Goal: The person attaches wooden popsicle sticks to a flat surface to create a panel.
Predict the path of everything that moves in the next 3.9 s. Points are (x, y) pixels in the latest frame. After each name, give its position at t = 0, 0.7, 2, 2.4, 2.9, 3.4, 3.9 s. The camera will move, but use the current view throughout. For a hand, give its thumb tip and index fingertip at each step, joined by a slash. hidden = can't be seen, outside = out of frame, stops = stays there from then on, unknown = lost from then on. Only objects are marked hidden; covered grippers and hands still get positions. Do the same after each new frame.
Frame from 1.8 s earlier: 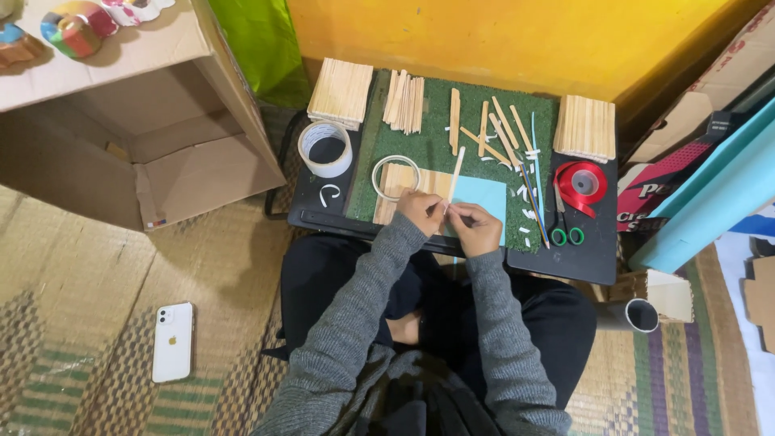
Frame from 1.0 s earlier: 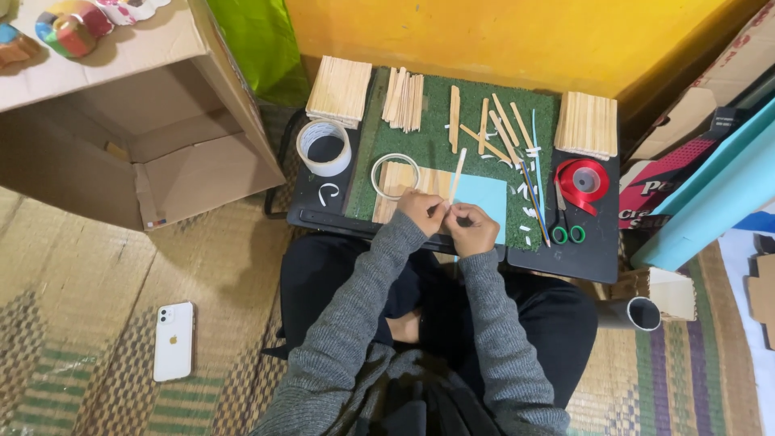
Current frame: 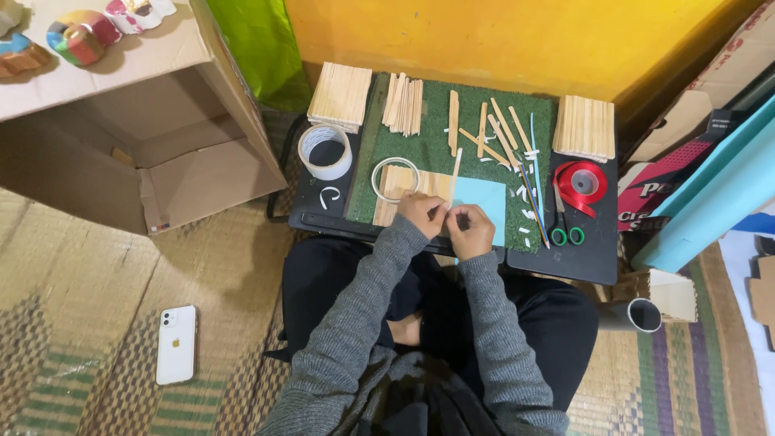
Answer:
wooden popsicle stick: (454, 178) (455, 179) (459, 186) (462, 190) (453, 212) (446, 226) (445, 229)
small white tape backing strip: hidden hidden (465, 161) (469, 166) (459, 185) (457, 199) (457, 201)
right hand: (452, 213)/(454, 212) (451, 212)/(455, 213) (531, 218)/(524, 213) (511, 208)/(512, 208) (456, 215)/(456, 212) (461, 202)/(465, 193) (457, 204)/(464, 197)

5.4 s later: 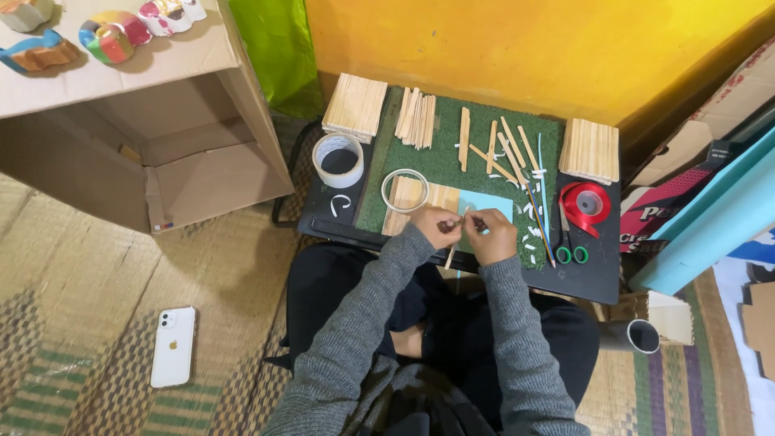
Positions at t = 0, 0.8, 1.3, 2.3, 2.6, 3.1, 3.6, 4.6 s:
small white tape backing strip: (467, 211) (467, 210) (467, 212) (466, 214) (486, 213) (534, 234) (535, 234) hidden
left hand: (464, 230)/(460, 221) (461, 227)/(461, 221) (461, 228)/(460, 222) (460, 230)/(459, 225) (457, 226)/(460, 222) (457, 229)/(459, 225) (457, 229)/(459, 227) (455, 215)/(460, 216)
right hand: (470, 216)/(472, 213) (469, 218)/(475, 214) (468, 216)/(472, 214) (470, 219)/(473, 219) (487, 218)/(487, 217) (538, 241)/(536, 233) (551, 241)/(542, 226) (458, 242)/(466, 228)

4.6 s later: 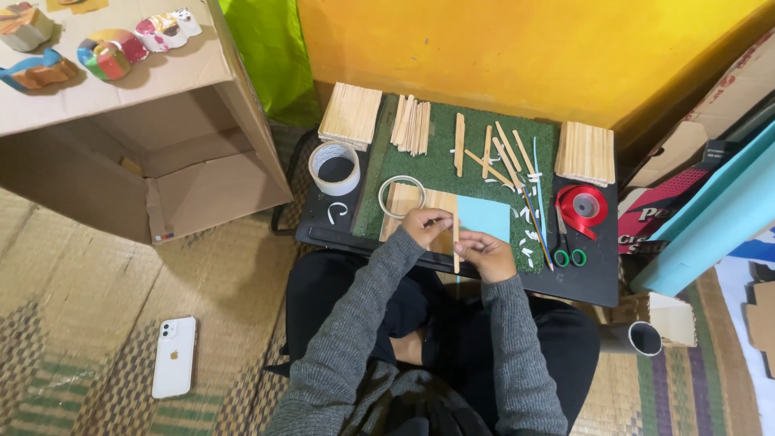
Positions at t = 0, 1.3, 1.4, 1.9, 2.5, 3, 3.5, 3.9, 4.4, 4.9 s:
wooden popsicle stick: (457, 242) (454, 224) (454, 225) (454, 224) (455, 223) stops
left hand: (450, 220)/(455, 220) (441, 217)/(449, 206) (441, 218)/(449, 207) (443, 218)/(451, 208) (444, 217)/(454, 206) stops
right hand: (454, 246)/(462, 233) (458, 230)/(461, 225) stops

